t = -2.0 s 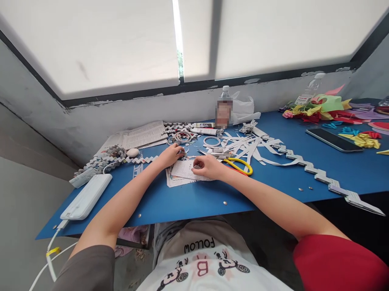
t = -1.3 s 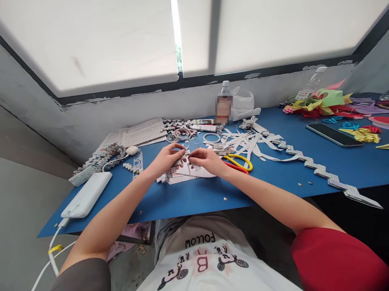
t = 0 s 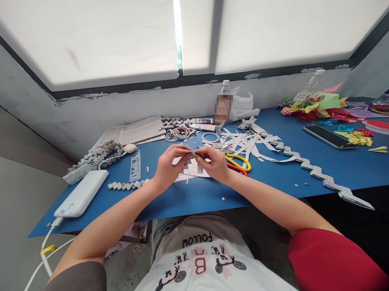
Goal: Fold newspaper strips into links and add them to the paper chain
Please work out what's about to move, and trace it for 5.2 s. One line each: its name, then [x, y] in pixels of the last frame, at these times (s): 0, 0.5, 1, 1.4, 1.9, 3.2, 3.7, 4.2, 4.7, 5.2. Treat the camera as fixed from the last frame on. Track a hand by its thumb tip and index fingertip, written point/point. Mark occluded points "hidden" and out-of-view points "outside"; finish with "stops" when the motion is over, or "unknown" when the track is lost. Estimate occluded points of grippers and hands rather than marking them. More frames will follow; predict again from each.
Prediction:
zigzag newspaper chain: [143, 184] [142, 183] [177, 174] [167, 180] [167, 184] [171, 184] [172, 184] [176, 184] [173, 183] [171, 183]
right hand: [195, 156]/[193, 155] [197, 159]/[192, 157] [196, 158]/[191, 157] [194, 157]/[190, 157] [191, 157]/[188, 157] [192, 156]/[195, 157] [194, 159]/[196, 160] [195, 161]/[198, 162] [192, 156]/[194, 158] [193, 156]/[195, 157]

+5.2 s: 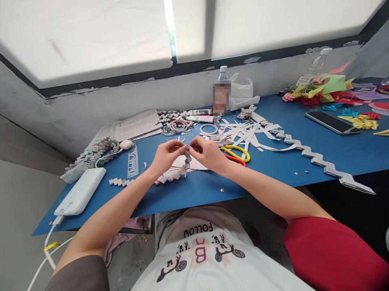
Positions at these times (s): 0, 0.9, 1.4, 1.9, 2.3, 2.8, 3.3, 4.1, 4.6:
zigzag newspaper chain: [168, 178] [162, 185] [161, 185] [160, 187] [162, 186] [162, 190] [165, 190] [164, 191] [163, 186]
left hand: [191, 149]/[187, 149] [182, 144]/[181, 147] [182, 143]/[180, 146] [183, 144]/[181, 147] [185, 146]/[183, 151] [188, 148]/[187, 153] [190, 155]/[192, 157] [191, 155]/[193, 159] [189, 147]/[187, 151]
right hand: [189, 149]/[192, 151] [190, 152]/[193, 151] [190, 153]/[192, 152] [190, 151]/[188, 148] [185, 154]/[184, 148] [187, 156]/[187, 151] [191, 160]/[189, 155] [191, 160]/[190, 156] [187, 152]/[191, 153]

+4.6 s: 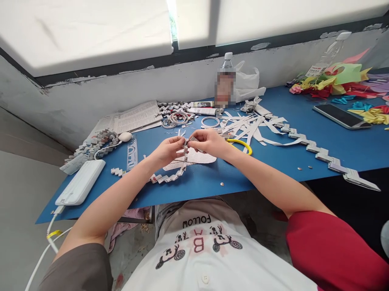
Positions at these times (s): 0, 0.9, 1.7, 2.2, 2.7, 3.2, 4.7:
right hand: [187, 145]/[190, 146] [189, 143]/[193, 146] [188, 142]/[190, 145] [189, 139]/[188, 139] [190, 140]/[186, 140] [188, 143]/[191, 145] [189, 142]/[190, 145]

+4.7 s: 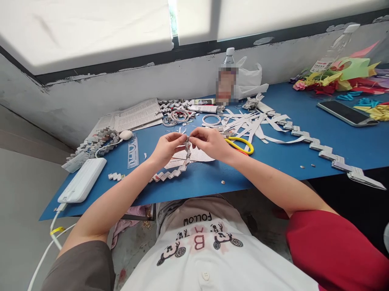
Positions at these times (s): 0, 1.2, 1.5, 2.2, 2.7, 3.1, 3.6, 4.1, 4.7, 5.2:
zigzag newspaper chain: [163, 176] [165, 177] [165, 178] [163, 180] [161, 183] [163, 183] [161, 188] [163, 187] [165, 185] [165, 183]

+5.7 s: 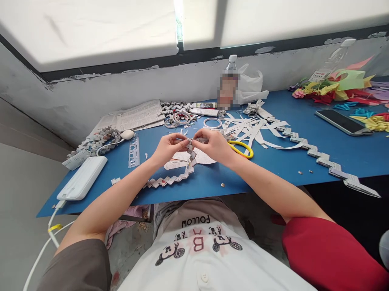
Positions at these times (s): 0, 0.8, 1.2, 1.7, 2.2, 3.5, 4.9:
left hand: [192, 142]/[188, 142] [190, 138]/[188, 138] [189, 136]/[186, 138] [190, 139]/[187, 140] [188, 137]/[185, 137] [185, 141]/[185, 141] [186, 139]/[186, 130]
right hand: [193, 143]/[194, 143] [190, 137]/[192, 138] [191, 138]/[194, 137] [192, 140]/[192, 139] [191, 136]/[191, 140] [189, 139]/[186, 140] [193, 140]/[192, 133]

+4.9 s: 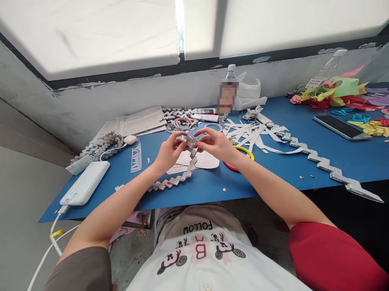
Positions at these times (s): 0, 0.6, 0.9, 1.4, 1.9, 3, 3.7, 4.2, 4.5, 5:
left hand: [189, 144]/[188, 135] [193, 144]/[190, 142] [193, 145]/[190, 143] [193, 145]/[191, 143] [192, 146]/[192, 142] [193, 149]/[193, 145] [190, 142]/[187, 146] stops
right hand: [195, 145]/[194, 138] [196, 144]/[195, 145] [195, 145]/[194, 145] [195, 146]/[194, 145] [197, 145]/[196, 145] [199, 147]/[196, 148] [191, 149]/[189, 147] [196, 150]/[191, 151] [190, 149]/[192, 148] [190, 146]/[195, 147]

